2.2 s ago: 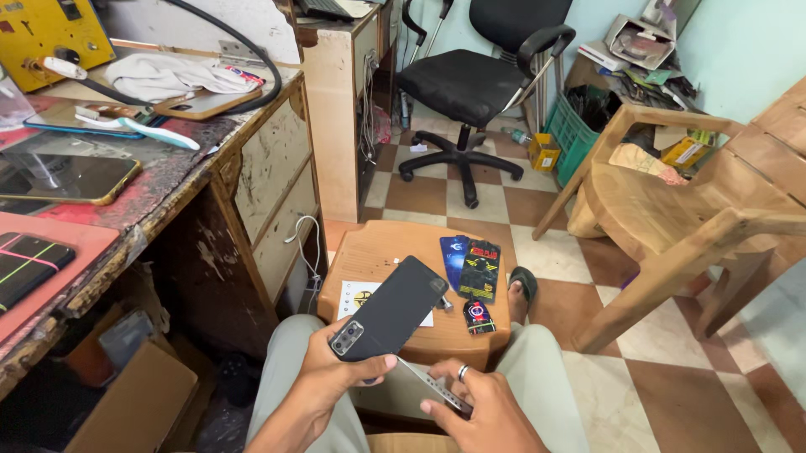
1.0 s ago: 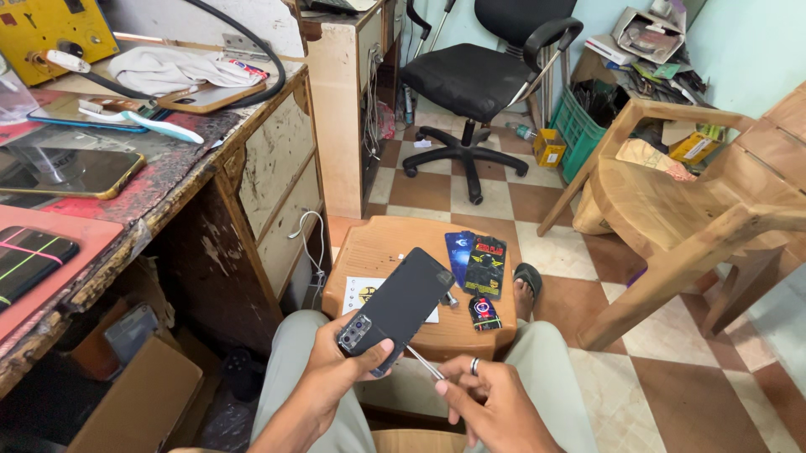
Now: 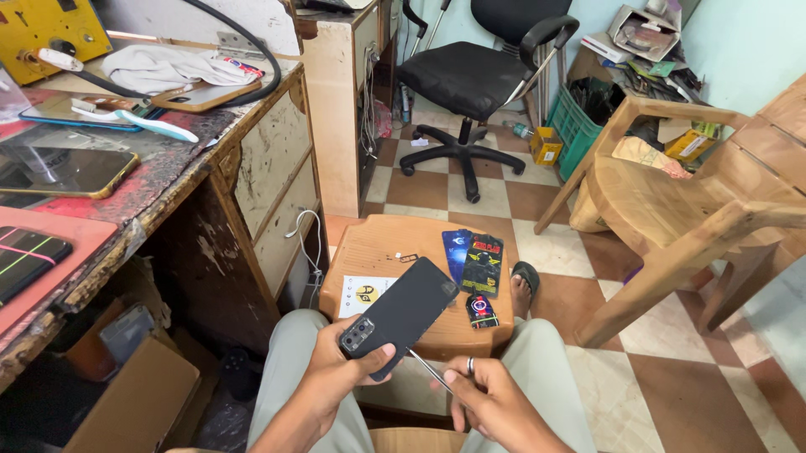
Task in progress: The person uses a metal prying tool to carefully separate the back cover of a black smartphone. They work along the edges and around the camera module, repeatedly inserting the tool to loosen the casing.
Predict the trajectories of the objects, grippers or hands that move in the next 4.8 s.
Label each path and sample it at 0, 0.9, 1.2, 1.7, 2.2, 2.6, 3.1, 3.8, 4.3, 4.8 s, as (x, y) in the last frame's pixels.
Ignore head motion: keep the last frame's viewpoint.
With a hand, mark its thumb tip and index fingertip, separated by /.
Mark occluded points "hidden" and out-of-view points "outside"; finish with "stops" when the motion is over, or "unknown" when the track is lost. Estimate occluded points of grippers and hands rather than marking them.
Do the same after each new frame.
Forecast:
black smartphone: (398, 317) (398, 318) (399, 316) (398, 319) (398, 318) (398, 317) (398, 318) (397, 319) (398, 320) (370, 304)
metal tweezers (prying tool): (442, 380) (442, 377) (445, 383) (442, 379) (443, 375) (448, 376) (450, 376) (446, 373) (444, 377) (451, 362)
left hand: (393, 346)/(391, 334) (391, 347)/(390, 334) (391, 347)/(390, 335) (391, 348)/(390, 336) (390, 348)/(389, 334) (390, 348)/(389, 332) (390, 349)/(389, 330) (389, 349)/(388, 332) (389, 351)/(390, 333) (374, 333)/(377, 323)
right hand: (445, 380)/(439, 391) (438, 385)/(434, 384) (433, 396)/(436, 381) (442, 382)/(432, 393) (440, 386)/(439, 391) (437, 390)/(437, 368) (437, 386)/(435, 373) (449, 381)/(433, 363) (438, 390)/(433, 380) (450, 373)/(440, 356)

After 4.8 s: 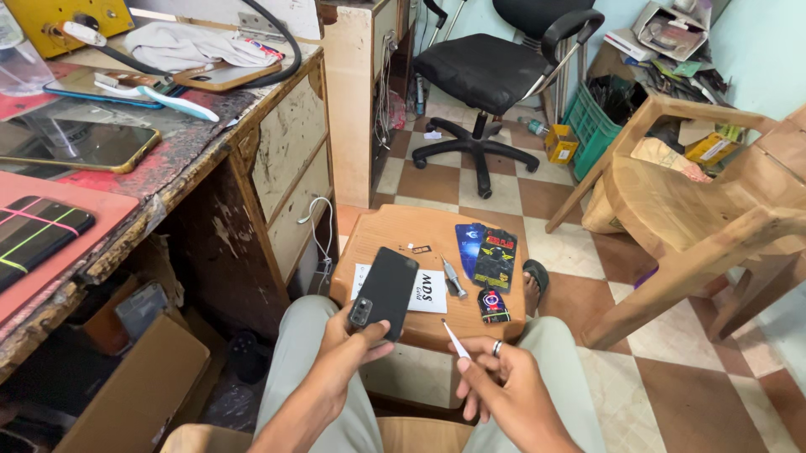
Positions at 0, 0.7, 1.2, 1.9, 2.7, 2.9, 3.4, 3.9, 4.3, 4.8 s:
black smartphone: (384, 293) (401, 290) stops
metal tweezers (prying tool): (463, 355) (461, 357) (438, 393) (433, 389) (435, 388) (433, 387) (431, 363) (424, 380) (482, 351) (491, 344)
left hand: (387, 322)/(389, 312) (377, 301)/(363, 281) (395, 396)/(396, 389) (392, 374)/(374, 378) (394, 377)/(389, 368) (389, 373)/(380, 371) (385, 364)/(377, 361) (377, 356)/(363, 356) (340, 328)/(329, 330) (417, 362)/(397, 349)
right hand: (462, 365)/(452, 348) (463, 367)/(453, 362) (442, 395)/(437, 388) (438, 388)/(428, 401) (443, 389)/(434, 405) (440, 389)/(434, 402) (457, 383)/(441, 353) (439, 387)/(427, 399) (488, 360)/(477, 365) (496, 346)/(480, 349)

